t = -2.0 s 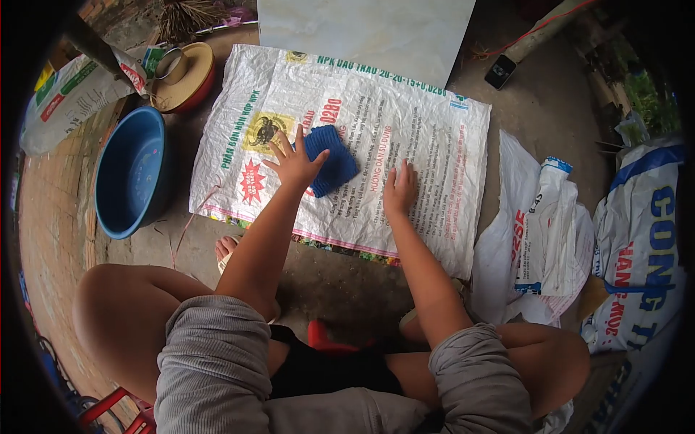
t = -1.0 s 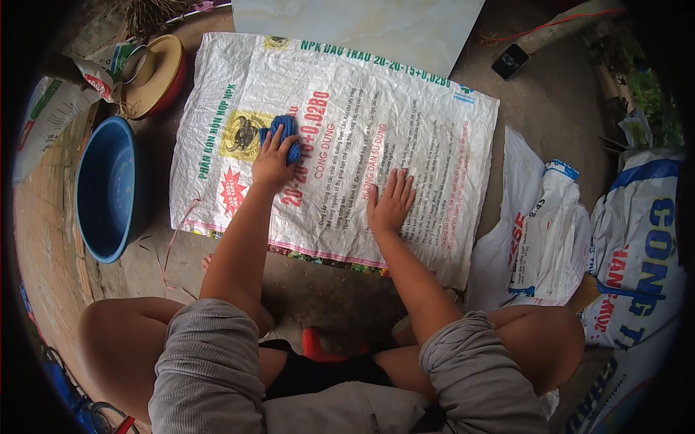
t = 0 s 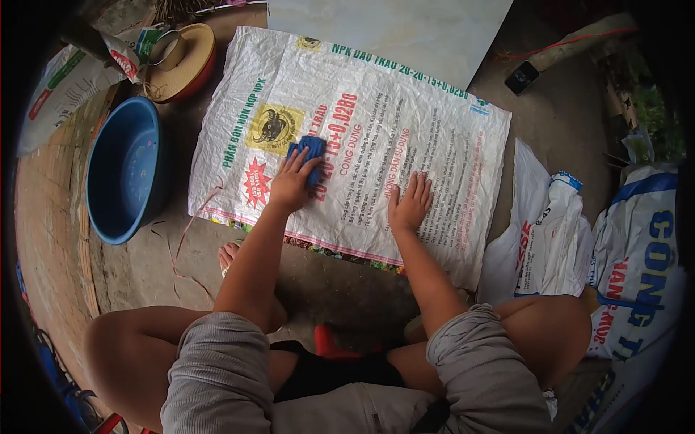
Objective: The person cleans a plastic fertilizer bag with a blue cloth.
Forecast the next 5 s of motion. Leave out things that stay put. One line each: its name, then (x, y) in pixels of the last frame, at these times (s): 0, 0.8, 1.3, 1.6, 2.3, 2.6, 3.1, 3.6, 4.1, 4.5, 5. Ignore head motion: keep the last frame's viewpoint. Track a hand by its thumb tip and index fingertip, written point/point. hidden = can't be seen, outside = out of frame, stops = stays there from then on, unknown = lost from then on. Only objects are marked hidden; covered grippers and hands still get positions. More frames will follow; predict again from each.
blue cloth: (308, 155) (364, 181) (318, 135) (381, 172) (379, 167) (325, 124) (363, 130) (285, 109) (401, 156) (339, 109) (282, 143)
left hand: (310, 186)/(320, 159) (356, 200)/(378, 191) (340, 153)/(340, 122) (384, 197)/(405, 185) (394, 191)/(409, 181) (332, 148)/(343, 127) (376, 154)/(391, 131) (301, 119)/(300, 100) (411, 181)/(424, 171) (342, 130)/(357, 113) (306, 155)/(305, 135)

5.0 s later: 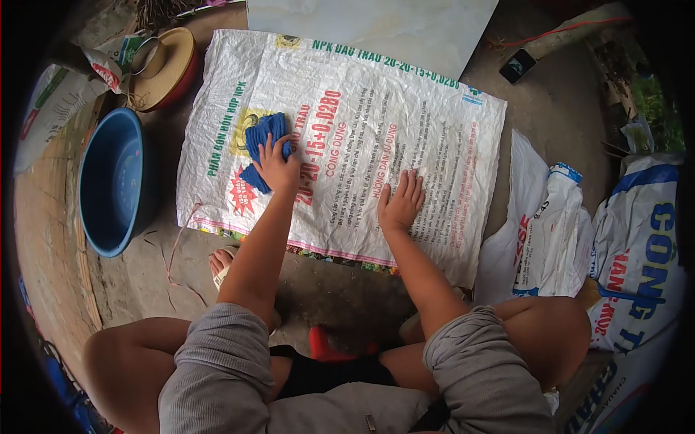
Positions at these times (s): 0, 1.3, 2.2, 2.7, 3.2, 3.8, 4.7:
blue cloth: (265, 146) (381, 174) (387, 194) (398, 175) (349, 113) (381, 132) (479, 162)
left hand: (291, 157)/(288, 136) (361, 171)/(363, 159) (336, 163)/(333, 144) (336, 173)/(331, 150) stops
right hand: (388, 186)/(407, 171) (403, 144)/(406, 126) (380, 156)/(392, 135) (387, 166)/(403, 143) (347, 143)/(338, 118) (358, 152)/(378, 127) (465, 169)/(479, 155)

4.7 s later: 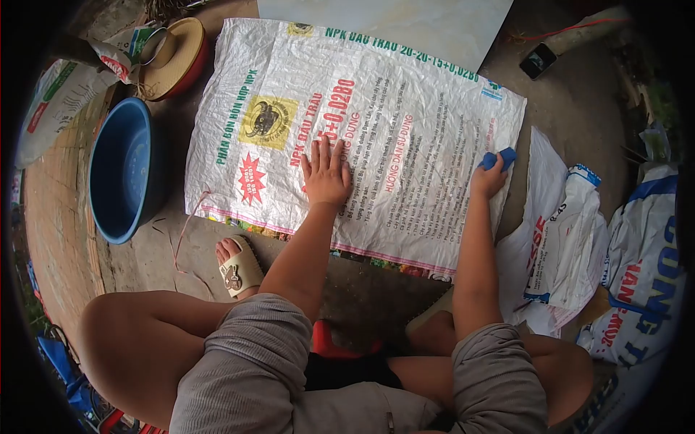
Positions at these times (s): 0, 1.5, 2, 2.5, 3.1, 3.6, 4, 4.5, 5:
blue cloth: (497, 159) (361, 214) (473, 252) (489, 286) outside hidden (316, 189) (347, 159) (381, 185)
white NPK fertilizer bag with yellow buffalo logo: (354, 145) (348, 140) (317, 150) (298, 171) (298, 352) (300, 261) (290, 223) (329, 198) (336, 182)
right hand: (483, 166)/(497, 152) (376, 243)/(372, 224) (477, 292)/(480, 269) (461, 319)/(460, 275) outside/(527, 427) unknown

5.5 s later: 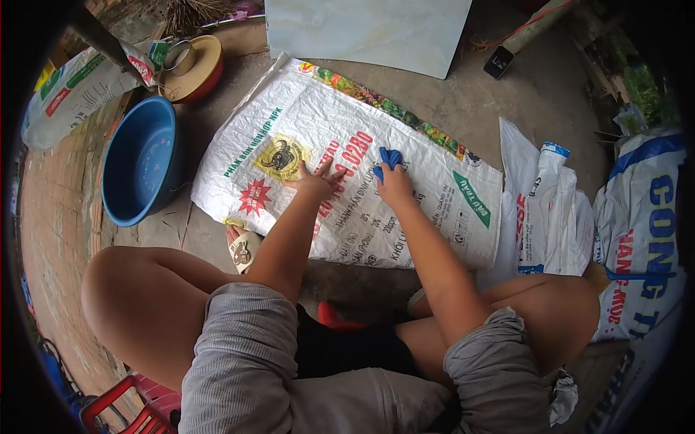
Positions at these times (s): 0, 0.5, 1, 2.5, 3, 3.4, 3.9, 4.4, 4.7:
blue cloth: (388, 163) (357, 192) (407, 177) (396, 202) (510, 223) (511, 196) (532, 205) (433, 190) (413, 176)
white NPK fertilizer bag with yellow buffalo logo: (353, 176) (350, 174) (350, 174) (356, 161) (357, 160) (353, 157) (357, 166) (346, 165) (346, 165)
left hand: (324, 211)/(335, 187) (329, 181)/(333, 156) (335, 184)/(335, 159) (349, 173)/(348, 146) (453, 263)/(468, 217) (434, 193)/(446, 158) (448, 204)/(444, 190) (378, 220)/(376, 190) (378, 202)/(376, 175)
right hand: (378, 181)/(384, 165) (358, 214)/(353, 200) (393, 192)/(404, 181) (374, 226)/(382, 209) (496, 194)/(493, 203) (526, 164)/(501, 171) (516, 192)/(523, 185) (441, 159)/(433, 166) (428, 152)/(419, 157)

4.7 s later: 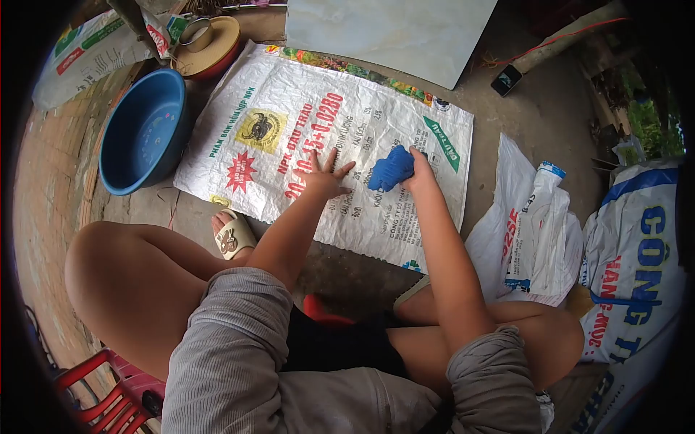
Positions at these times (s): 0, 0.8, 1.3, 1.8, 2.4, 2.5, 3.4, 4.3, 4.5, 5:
blue cloth: (391, 169) (335, 142) (330, 127) (281, 89) (298, 99) (255, 113) (289, 107) (356, 125) (355, 123) (252, 101)
left hand: (351, 190)/(352, 164) (345, 136)/(325, 106) (347, 142)/(355, 129) (284, 101)/(284, 77) (299, 115)/(306, 97) (254, 120)/(255, 102) (275, 114)/(274, 100) (371, 145)/(378, 124) (363, 140)/(373, 122) (256, 110)/(252, 95)
right hand: (408, 145)/(400, 150) (376, 155)/(401, 145) (372, 153)/(401, 141) unknown

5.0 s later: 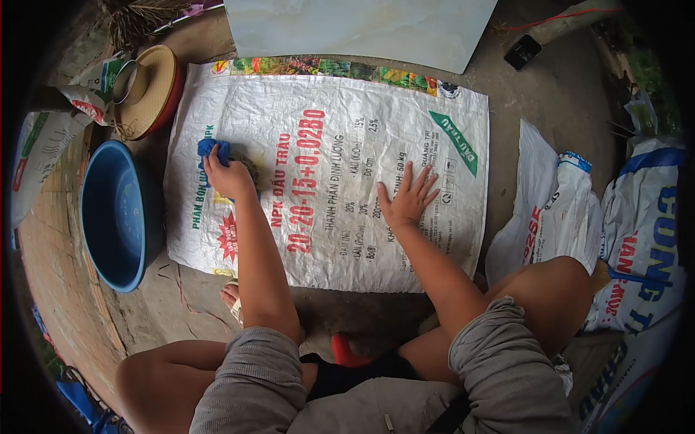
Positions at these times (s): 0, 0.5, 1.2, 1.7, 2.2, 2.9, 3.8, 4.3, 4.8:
blue cloth: (217, 154) (377, 170) (314, 142) (325, 139) (293, 142) (221, 149) (222, 156) (406, 169) (231, 194)
left hand: (227, 164)/(216, 146) (386, 189)/(399, 172) (334, 159)/(340, 133) (320, 164)/(327, 146) (316, 151)/(316, 124) (236, 161)/(227, 143) (222, 165)/(216, 148) (416, 189)/(426, 177) (223, 203)/(213, 189)

